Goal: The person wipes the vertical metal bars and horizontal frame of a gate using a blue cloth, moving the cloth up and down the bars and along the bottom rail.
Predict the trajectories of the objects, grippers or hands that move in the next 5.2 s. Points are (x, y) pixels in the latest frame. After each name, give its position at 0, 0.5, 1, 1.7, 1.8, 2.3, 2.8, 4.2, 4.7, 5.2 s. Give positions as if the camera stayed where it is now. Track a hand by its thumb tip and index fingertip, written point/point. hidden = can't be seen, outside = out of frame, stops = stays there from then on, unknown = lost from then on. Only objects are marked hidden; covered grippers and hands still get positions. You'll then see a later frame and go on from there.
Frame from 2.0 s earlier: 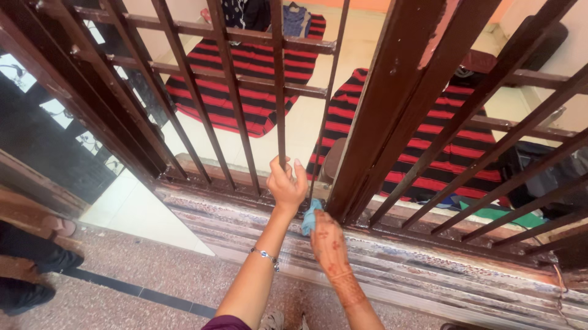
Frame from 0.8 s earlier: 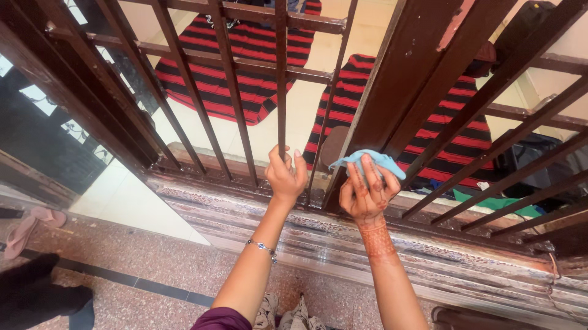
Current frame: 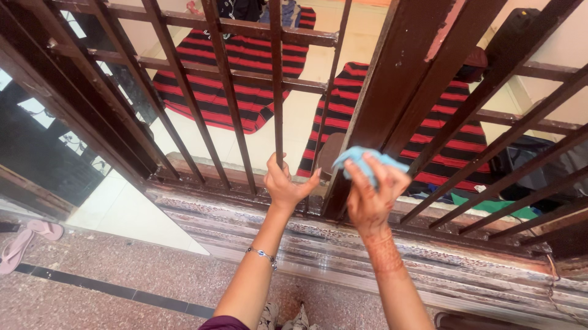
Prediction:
light blue cloth: (369, 162) (358, 182) (328, 216) (343, 189) (335, 201) (351, 220) (434, 149) (475, 153) (470, 130) (430, 153)
right hand: (357, 171)/(349, 161) (348, 185)/(341, 183) (329, 228)/(318, 222) (336, 201)/(325, 199) (325, 207)/(320, 207) (356, 236)/(342, 227) (423, 151)/(448, 138) (465, 149)/(483, 148) (454, 126)/(499, 111) (426, 143)/(440, 141)

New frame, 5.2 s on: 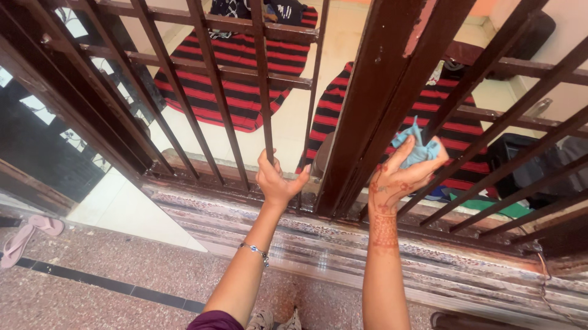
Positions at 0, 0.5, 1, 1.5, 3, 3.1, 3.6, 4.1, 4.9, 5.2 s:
light blue cloth: (415, 148) (404, 167) (395, 168) (390, 180) (407, 155) (403, 161) (391, 180) (380, 195) (368, 215) (353, 218)
left hand: (308, 163)/(272, 147) (311, 161)/(274, 145) (345, 162)/(326, 140) (382, 164)/(348, 126) (378, 163)/(349, 128) (379, 162)/(349, 129) (381, 164)/(351, 129) stops
right hand: (412, 139)/(426, 137) (400, 156)/(405, 157) (398, 160)/(406, 154) (382, 175)/(397, 169) (402, 154)/(410, 141) (398, 161)/(405, 148) (386, 182)/(394, 169) (376, 195)/(384, 181) (367, 222)/(380, 217) (356, 223)/(362, 211)

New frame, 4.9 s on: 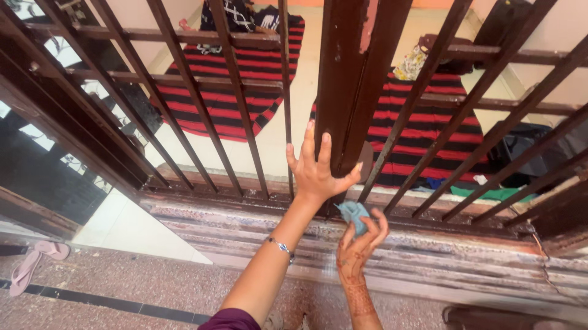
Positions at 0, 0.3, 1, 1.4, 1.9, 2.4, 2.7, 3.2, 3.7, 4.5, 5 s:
light blue cloth: (354, 215) (342, 220) (339, 219) (401, 219) (452, 148) (419, 191) (414, 199) (468, 144) (431, 181) (428, 171) (415, 185)
right hand: (354, 222)/(365, 216) (345, 224)/(350, 212) (346, 225)/(347, 202) (394, 216)/(413, 214) (440, 132)/(452, 132) (408, 180)/(406, 184) (405, 189)/(430, 184) (457, 128)/(458, 135) (424, 168)/(424, 171) (437, 167)/(444, 152) (415, 174)/(409, 173)

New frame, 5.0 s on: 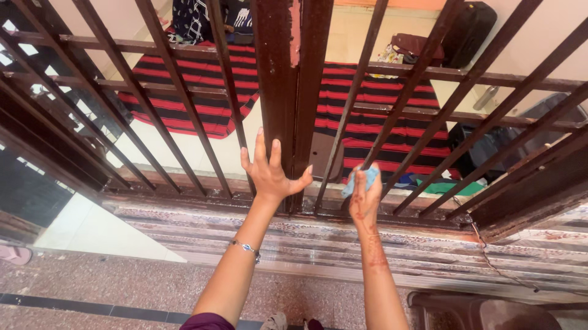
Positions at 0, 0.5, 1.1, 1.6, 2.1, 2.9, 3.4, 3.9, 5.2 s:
light blue cloth: (362, 180) (353, 202) (377, 194) (372, 196) (380, 187) (385, 143) (372, 175) (354, 198) (388, 173)
left hand: (309, 165)/(274, 139) (318, 163)/(310, 146) (341, 144)/(344, 127) (340, 142)/(341, 133) (339, 141)/(340, 136) (336, 139)/(337, 142) (339, 142)/(338, 141) (340, 142)/(338, 142) (338, 148)/(337, 147)
right hand: (361, 170)/(358, 169) (360, 195)/(375, 190) (391, 197)/(396, 183) (391, 189)/(389, 175) (410, 174)/(409, 165) (422, 119)/(442, 116) (398, 157)/(409, 146) (379, 178)/(376, 182) (415, 133)/(402, 143)

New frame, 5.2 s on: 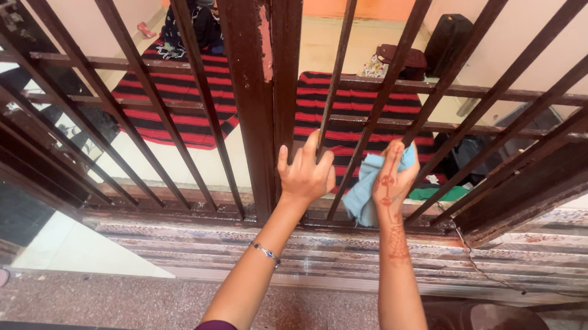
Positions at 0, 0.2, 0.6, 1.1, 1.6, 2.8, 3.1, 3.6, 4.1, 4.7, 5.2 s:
light blue cloth: (375, 180) (364, 197) (344, 224) (444, 185) (406, 183) (424, 160) (415, 165) (415, 166) (406, 181) (385, 207) (464, 188)
left hand: (326, 157)/(325, 156) (327, 157)/(326, 156) (326, 156)/(325, 156) (324, 158)/(323, 158) (327, 156)/(326, 155) (325, 156)/(325, 142) (367, 159)/(344, 129) (390, 168)/(379, 138) (403, 155)/(387, 134) (420, 172)/(386, 140) (420, 170)/(384, 140)
right hand: (398, 140)/(386, 150) (386, 163)/(375, 175) (356, 203)/(355, 202) (473, 202)/(493, 182) (415, 179)/(413, 173) (423, 162)/(436, 156) (417, 165)/(418, 162) (414, 165)/(416, 164) (397, 177)/(404, 179) (384, 208)/(383, 206) (462, 200)/(491, 185)

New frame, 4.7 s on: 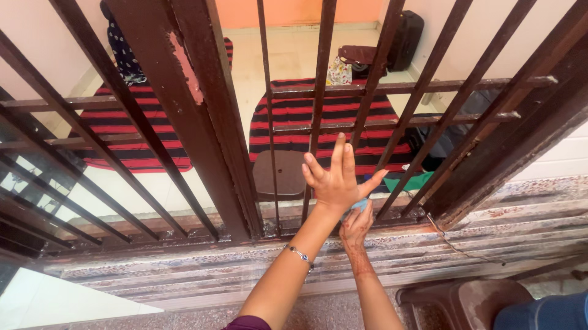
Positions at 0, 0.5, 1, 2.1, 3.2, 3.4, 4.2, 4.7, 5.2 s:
light blue cloth: (359, 204) (420, 179) (419, 154) (416, 159) (546, 128) (510, 122) (413, 206) (523, 125) (464, 173)
right hand: (358, 206)/(358, 204) (419, 191)/(443, 173) (416, 161)/(418, 152) (415, 160)/(408, 160) (492, 150)/(562, 128) (488, 131)/(518, 118) (411, 211)/(420, 204) (506, 136)/(512, 131) (459, 175)/(450, 179)

